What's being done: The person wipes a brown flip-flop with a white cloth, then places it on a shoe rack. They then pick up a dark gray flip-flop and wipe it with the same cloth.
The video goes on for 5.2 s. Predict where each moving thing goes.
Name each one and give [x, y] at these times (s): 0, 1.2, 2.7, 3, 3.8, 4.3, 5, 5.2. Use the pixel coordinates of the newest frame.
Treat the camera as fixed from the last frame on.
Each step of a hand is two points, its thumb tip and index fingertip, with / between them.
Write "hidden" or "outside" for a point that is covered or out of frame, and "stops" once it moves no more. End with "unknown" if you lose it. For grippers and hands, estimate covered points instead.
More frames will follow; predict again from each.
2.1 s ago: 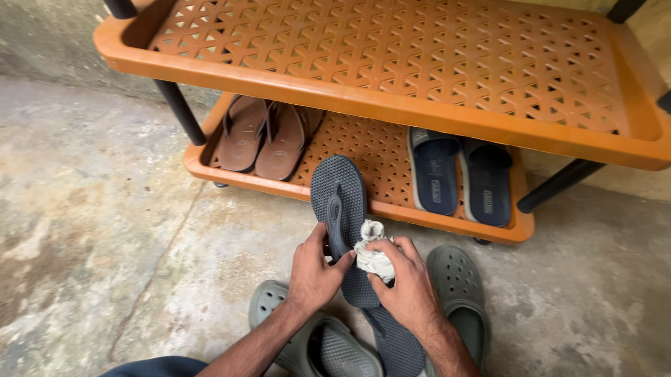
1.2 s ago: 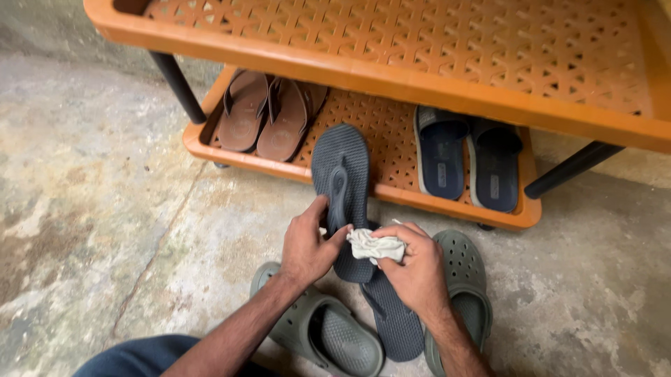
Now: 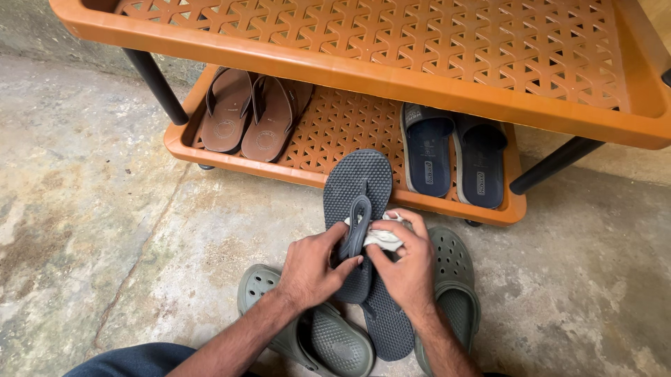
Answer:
dark gray flip-flop: [355, 224] [363, 257] [360, 254] [360, 252] [351, 211] [348, 213] [350, 218] [349, 219]
white cloth: [384, 234] [378, 229] [383, 226] [370, 248] [454, 265] [453, 257] [410, 256] [375, 258]
left hand: [357, 261]/[346, 240] [358, 286]/[353, 273] [347, 277]/[342, 272] [335, 265]/[341, 252] [339, 234]/[338, 218] [337, 234]/[335, 219] [332, 236]/[333, 233] [336, 238]/[336, 233]
right hand: [369, 245]/[372, 226] [377, 252]/[369, 235] [393, 247]/[393, 227] [380, 256]/[377, 241] [434, 262]/[434, 251] [453, 260]/[439, 240] [442, 262]/[449, 259] [400, 265]/[387, 265]

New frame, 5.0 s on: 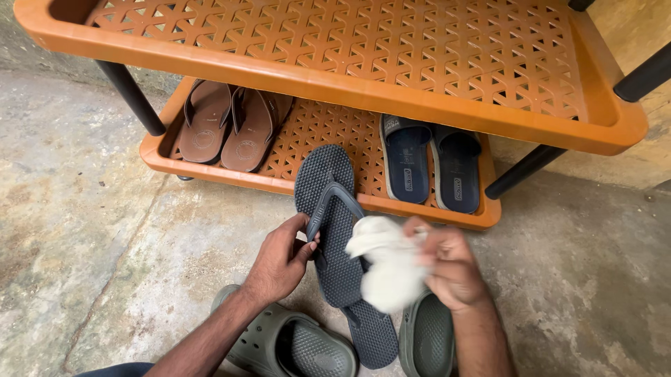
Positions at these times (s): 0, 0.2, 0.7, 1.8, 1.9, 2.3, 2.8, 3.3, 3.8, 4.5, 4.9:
dark gray flip-flop: [331, 225] [330, 226] [330, 229] [335, 236] [337, 236] [337, 234] [337, 234] [337, 233] [337, 232] [337, 233] [337, 238]
white cloth: [390, 262] [357, 264] [359, 266] [408, 236] [472, 231] [436, 236] [466, 264] [461, 280] [459, 266] [361, 262] [366, 243]
left hand: [314, 244]/[315, 241] [317, 246]/[317, 241] [320, 250]/[319, 237] [319, 246]/[321, 214] [318, 244]/[318, 211] [316, 241]/[314, 209] [317, 241]/[312, 210] [317, 242]/[315, 211] [316, 242]/[314, 211] [325, 249]/[323, 213] [331, 263]/[334, 233]
right hand: [422, 266]/[427, 263] [382, 271]/[370, 271] [371, 260]/[361, 256] [437, 244]/[433, 227] [456, 241]/[445, 221] [449, 254]/[450, 236] [466, 274]/[456, 245] [462, 273]/[450, 243] [456, 271]/[444, 248] [377, 257]/[370, 244] [381, 246]/[381, 227]

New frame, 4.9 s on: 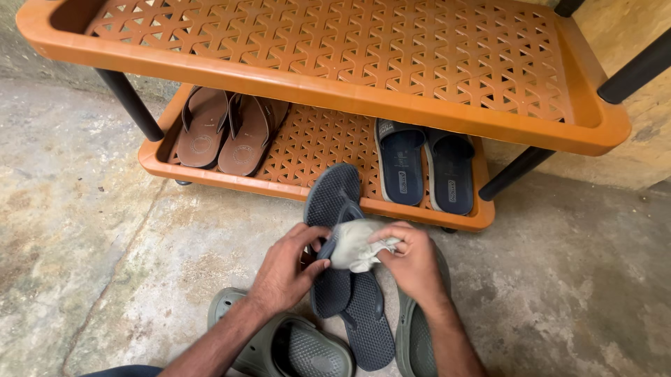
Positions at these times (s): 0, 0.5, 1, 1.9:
white cloth: [361, 245] [375, 227] [365, 207] [371, 188]
left hand: [326, 265]/[329, 236] [336, 281]/[338, 259] [332, 282]/[343, 261] [339, 286]/[334, 258]
right hand: [376, 248]/[375, 229] [401, 231]/[400, 212] [375, 240]/[372, 207] [368, 188]/[371, 177]

